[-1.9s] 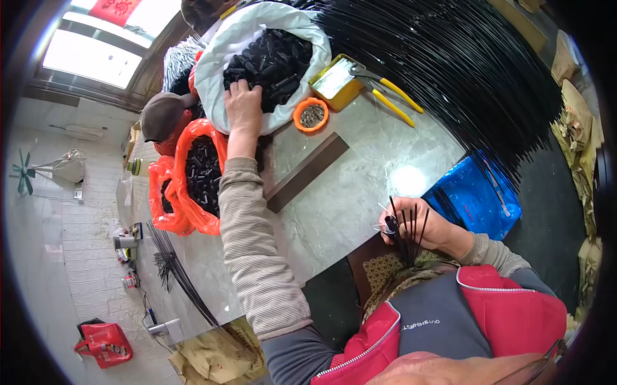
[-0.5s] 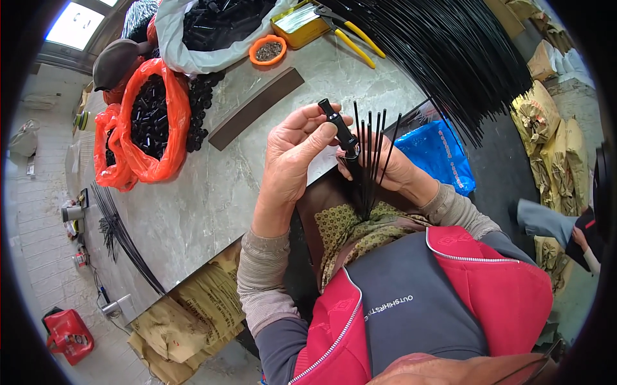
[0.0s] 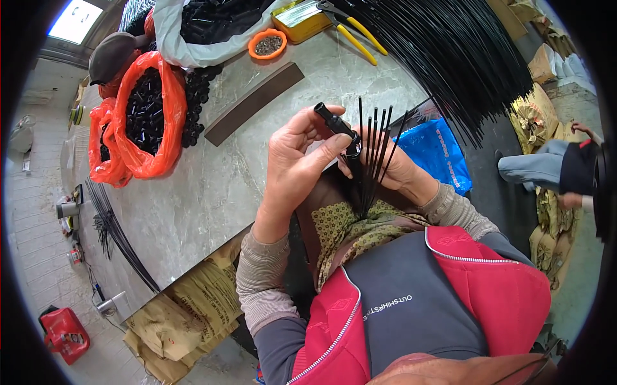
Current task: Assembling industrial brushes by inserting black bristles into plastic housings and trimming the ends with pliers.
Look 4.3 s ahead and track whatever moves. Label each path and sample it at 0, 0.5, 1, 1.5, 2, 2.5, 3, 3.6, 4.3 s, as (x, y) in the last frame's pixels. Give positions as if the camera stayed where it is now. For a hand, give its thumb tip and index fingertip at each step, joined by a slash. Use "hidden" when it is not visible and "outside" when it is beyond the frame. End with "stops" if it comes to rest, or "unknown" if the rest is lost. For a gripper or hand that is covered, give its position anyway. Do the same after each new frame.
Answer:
bundle of black rods with central shaft: (367, 173) (367, 172) (371, 173) (378, 170) (380, 169) (379, 169) (379, 168) (381, 168) (385, 168)
black plastic tubular housing: (335, 123) (340, 131) (347, 133) (367, 123) (369, 123) (365, 128) (366, 122) (370, 119) (376, 119)
left hand: (347, 140)/(342, 112) (346, 148)/(344, 121) (351, 151)/(349, 123) (346, 130)/(345, 111) (351, 148)/(351, 134) (344, 147)/(339, 145) (348, 138)/(346, 130) (368, 125)/(367, 109) (359, 116)/(358, 101)
right hand: (362, 152)/(342, 138) (359, 153)/(338, 135) (362, 155)/(344, 139) (379, 141)/(354, 133) (378, 139)/(360, 135) (367, 152)/(355, 139) (372, 154)/(357, 133) (371, 153)/(362, 134) (377, 149)/(365, 135)

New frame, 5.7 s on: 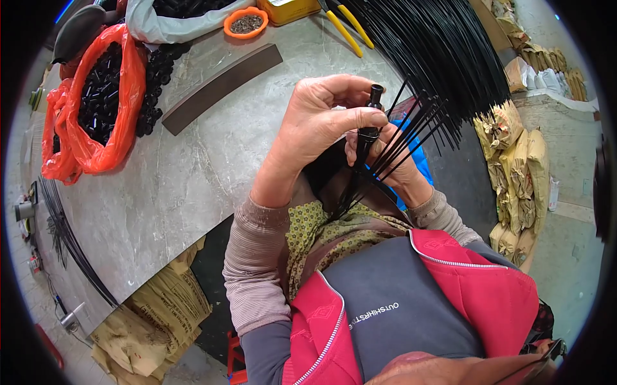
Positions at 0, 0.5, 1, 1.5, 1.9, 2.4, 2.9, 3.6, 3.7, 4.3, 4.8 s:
black plastic tubular housing: (371, 111) (377, 116) (378, 116) (380, 117) (384, 120) (381, 118) (383, 114) (387, 112) (388, 112) (387, 116) (382, 114)
left hand: (377, 116)/(379, 92) (363, 151)/(358, 142) (362, 147)/(357, 138) (366, 151)/(364, 145) (366, 151)/(364, 146) (358, 130)/(351, 117) (381, 119)/(377, 100) (370, 127)/(388, 114) (374, 129)/(391, 114) (373, 146)/(390, 120) (369, 140)/(382, 119)
right hand: (374, 146)/(353, 133) (371, 145)/(364, 124) (366, 145)/(363, 127) (368, 150)/(367, 127) (375, 153)/(368, 130) (384, 155)/(358, 133) (383, 153)/(360, 132) (386, 146)/(365, 125) (385, 147)/(366, 127) (376, 152)/(362, 131) (379, 148)/(359, 124)

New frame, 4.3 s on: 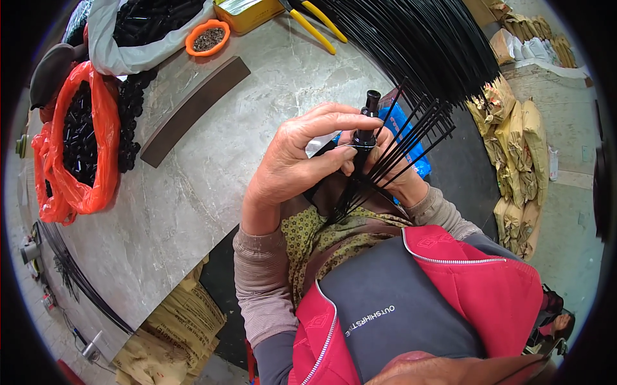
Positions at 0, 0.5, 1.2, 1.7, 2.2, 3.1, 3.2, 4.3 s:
bundle of black rods with central shaft: (376, 171) (371, 170) (369, 167) (371, 165) (372, 162) (374, 164) (374, 165) (389, 163)
black plastic tubular housing: (367, 118) (361, 117) (360, 117) (364, 114) (364, 112) (368, 113) (367, 113) (398, 106)
left hand: (354, 155)/(370, 124) (350, 149)/(361, 124) (354, 151)/(365, 116) (362, 119)/(361, 102) (363, 116)/(359, 79) (364, 144)/(371, 103) (363, 144)/(369, 102) (374, 133)/(368, 76)
right hand: (360, 157)/(343, 137) (362, 154)/(339, 129) (350, 158)/(337, 126) (352, 153)/(341, 126) (359, 149)/(338, 125) (358, 152)/(342, 121) (359, 153)/(342, 121) (393, 135)/(360, 117)

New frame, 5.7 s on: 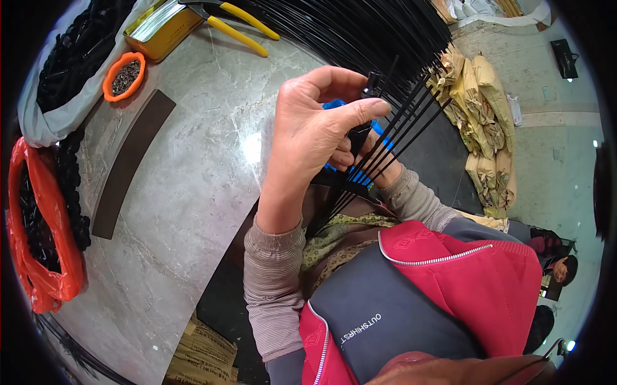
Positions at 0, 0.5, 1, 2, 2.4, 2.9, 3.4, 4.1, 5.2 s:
bundle of black rods with central shaft: (366, 162) (365, 159) (363, 161) (359, 162) (360, 160) (360, 160) (359, 160) (357, 165) (353, 168)
black plastic tubular housing: (367, 102) (364, 101) (362, 101) (355, 101) (350, 103) (347, 104) (346, 105) (344, 109) (340, 109)
left hand: (377, 100)/(360, 84) (374, 97)/(364, 86) (366, 94)/(360, 83) (354, 110)/(349, 86) (341, 136)/(341, 129) (334, 130)/(336, 130) (320, 129)/(315, 123) (335, 146)/(324, 132) (332, 124)/(333, 103)
right hand: (339, 134)/(347, 144) (340, 133)/(352, 143) (335, 131)/(344, 144) (360, 145)/(327, 123) (347, 147)/(323, 124) (352, 149)/(321, 128) (345, 150)/(323, 131) (340, 150)/(318, 134) (336, 157)/(313, 135)

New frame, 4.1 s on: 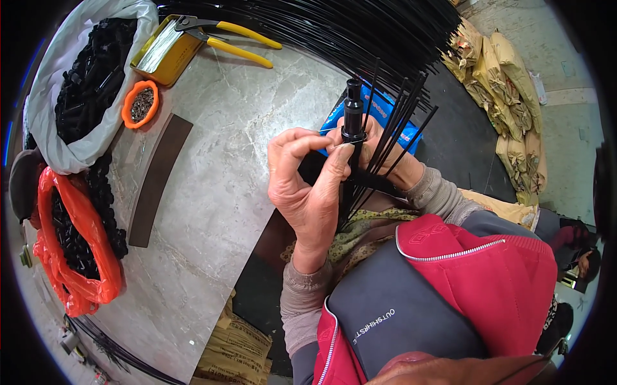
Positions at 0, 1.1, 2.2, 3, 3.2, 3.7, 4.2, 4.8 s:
bundle of black rods with central shaft: (370, 166) (366, 169) (359, 168) (286, 247) (276, 272) (264, 293) (262, 323) (261, 323)
black plastic tubular housing: (353, 111) (346, 114) (337, 118) (234, 234) (225, 265) (212, 296) (220, 331) (225, 336)
left hand: (344, 151)/(331, 139) (336, 132)/(337, 109) (337, 154)/(329, 111) (256, 256)/(225, 228) (251, 277)/(209, 258) (240, 299)/(208, 296) (244, 328)/(218, 328) (250, 333)/(224, 330)
right hand: (353, 152)/(331, 137) (349, 159)/(325, 140) (349, 152)/(315, 139) (273, 251)/(251, 233) (265, 274)/(248, 262) (250, 294)/(235, 286) (248, 320)/(240, 318) (252, 319)/(241, 318)

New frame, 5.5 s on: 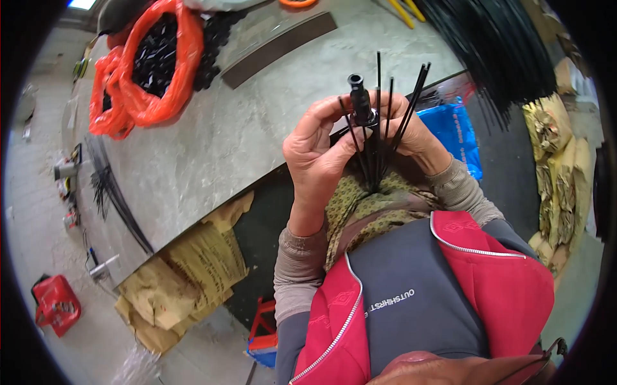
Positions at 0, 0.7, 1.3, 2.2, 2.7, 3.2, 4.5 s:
bundle of black rods with central shaft: (378, 144) (436, 126) (441, 127) (448, 129) stops
black plastic tubular housing: (361, 101) (441, 90) (447, 91) (461, 92) (463, 96) (461, 94) (458, 95)
left hand: (361, 136)/(345, 103) (428, 108)/(424, 101) (425, 96)/(420, 96) (415, 120)/(397, 93) (414, 137)/(416, 130) (425, 116)/(423, 105) (436, 113)/(438, 103)
right hand: (373, 132)/(351, 110) (442, 108)/(431, 84) (435, 120)/(428, 99) (454, 112)/(440, 94) (453, 115)/(441, 99) (452, 113)/(439, 99) (446, 111)/(440, 98)

